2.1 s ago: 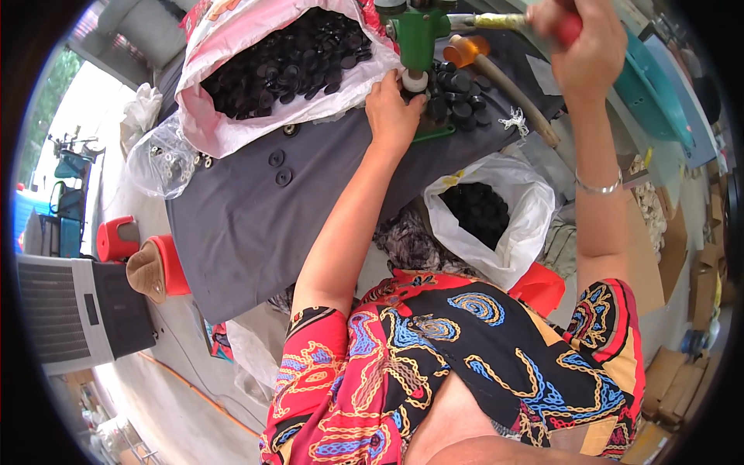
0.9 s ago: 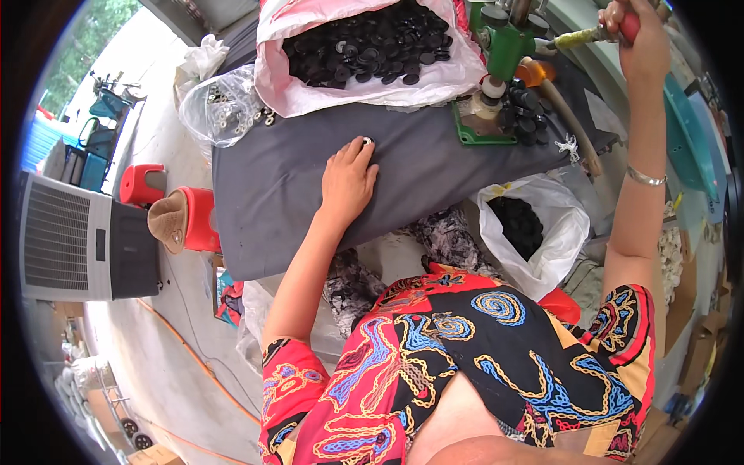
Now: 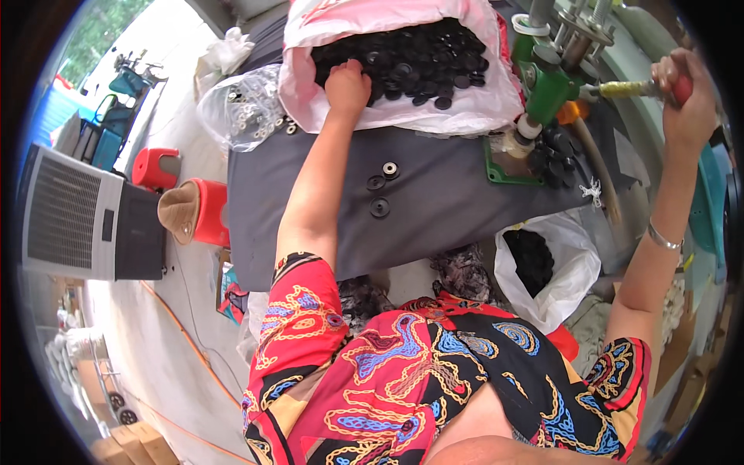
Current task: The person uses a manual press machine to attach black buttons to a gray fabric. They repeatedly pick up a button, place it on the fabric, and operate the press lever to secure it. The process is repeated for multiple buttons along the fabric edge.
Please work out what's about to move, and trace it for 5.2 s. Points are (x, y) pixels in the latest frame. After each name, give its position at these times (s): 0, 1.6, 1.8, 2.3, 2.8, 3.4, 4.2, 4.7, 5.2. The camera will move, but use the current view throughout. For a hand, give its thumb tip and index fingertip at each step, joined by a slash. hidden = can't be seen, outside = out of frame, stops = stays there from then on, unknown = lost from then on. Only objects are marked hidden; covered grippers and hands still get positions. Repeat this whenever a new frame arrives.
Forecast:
press lever with red knob: (634, 88) hidden (631, 91) (626, 88) (625, 88) (624, 86) (640, 93) (638, 101) (611, 156)
small silver metal ring: (391, 169) hidden (399, 159) hidden hidden hidden (490, 137) hidden hidden
black round button: hidden hidden (402, 166) (401, 159) hidden hidden (493, 144) (507, 131) (517, 135)
left hand: (361, 74)/(357, 70) (391, 175)/(397, 167) (399, 176)/(402, 168) (403, 176)/(403, 163) (400, 175)/(401, 162) (401, 172)/(402, 160) (498, 152)/(490, 118) (514, 142)/(503, 108) (506, 154)/(500, 118)

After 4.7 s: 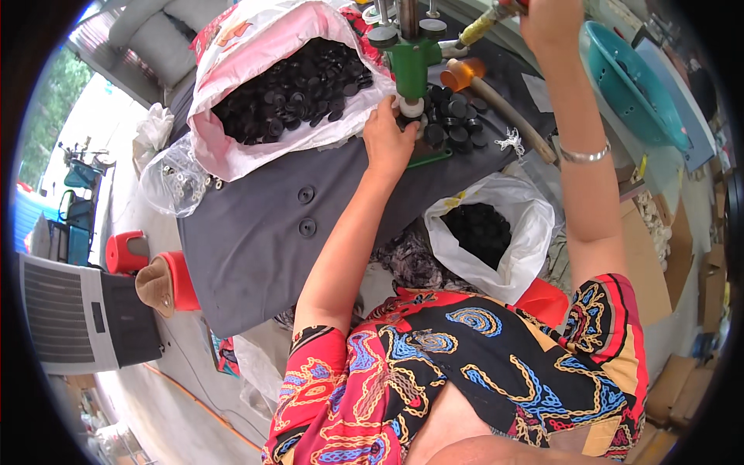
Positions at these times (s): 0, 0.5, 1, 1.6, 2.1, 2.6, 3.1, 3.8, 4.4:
press lever with red knob: (484, 23) (499, 96) (471, 3) (471, 12) stops
black round button: (405, 119) (413, 118) (399, 160) hidden hidden hidden hidden hidden hidden
pile of black buttons: (453, 119) (453, 119) (453, 119) (452, 128) (472, 160) (454, 118) hidden hidden (438, 111)
left hand: (416, 126)/(393, 98) (408, 141)/(390, 109) (407, 162)/(404, 141) (429, 158)/(422, 128) (463, 194)/(465, 161) (423, 191)/(428, 182) (416, 190)/(418, 183) (421, 193)/(424, 186) (412, 199)/(417, 190)
right hand: outside (534, 134)/(520, 143) outside (405, 89)/(399, 83) (459, 141)/(454, 135) (446, 102)/(441, 98) (406, 84)/(401, 79) (413, 93)/(405, 82) (450, 83)/(453, 79)

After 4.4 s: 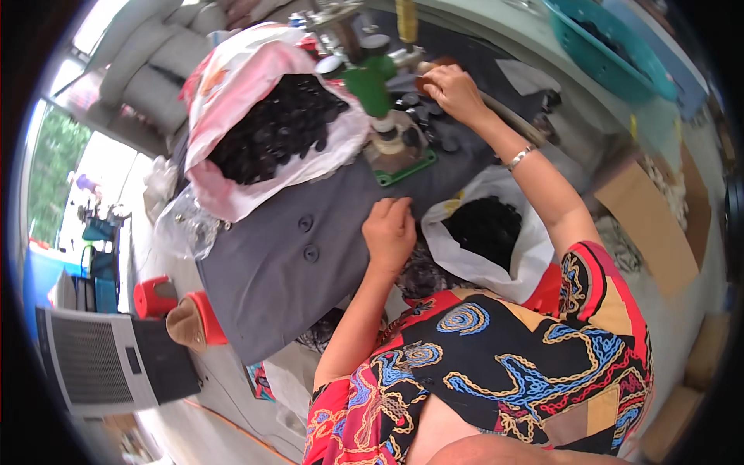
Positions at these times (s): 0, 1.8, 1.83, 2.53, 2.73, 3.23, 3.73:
pile of black buttons: (421, 119) (437, 134) (439, 134) (447, 138) (460, 165) (485, 230) (485, 230)
left hand: (407, 211)/(409, 201) (407, 207)/(409, 200) (407, 208)/(410, 200) (426, 151)/(412, 128) (458, 177)/(450, 158) (434, 260)/(439, 249) (393, 278)/(396, 270)
right hand: (426, 88)/(430, 83) (402, 120)/(389, 117) (407, 121)/(392, 118) (429, 120)/(425, 115) (452, 147)/(449, 143) (496, 185)/(498, 185) (500, 184)/(507, 168)

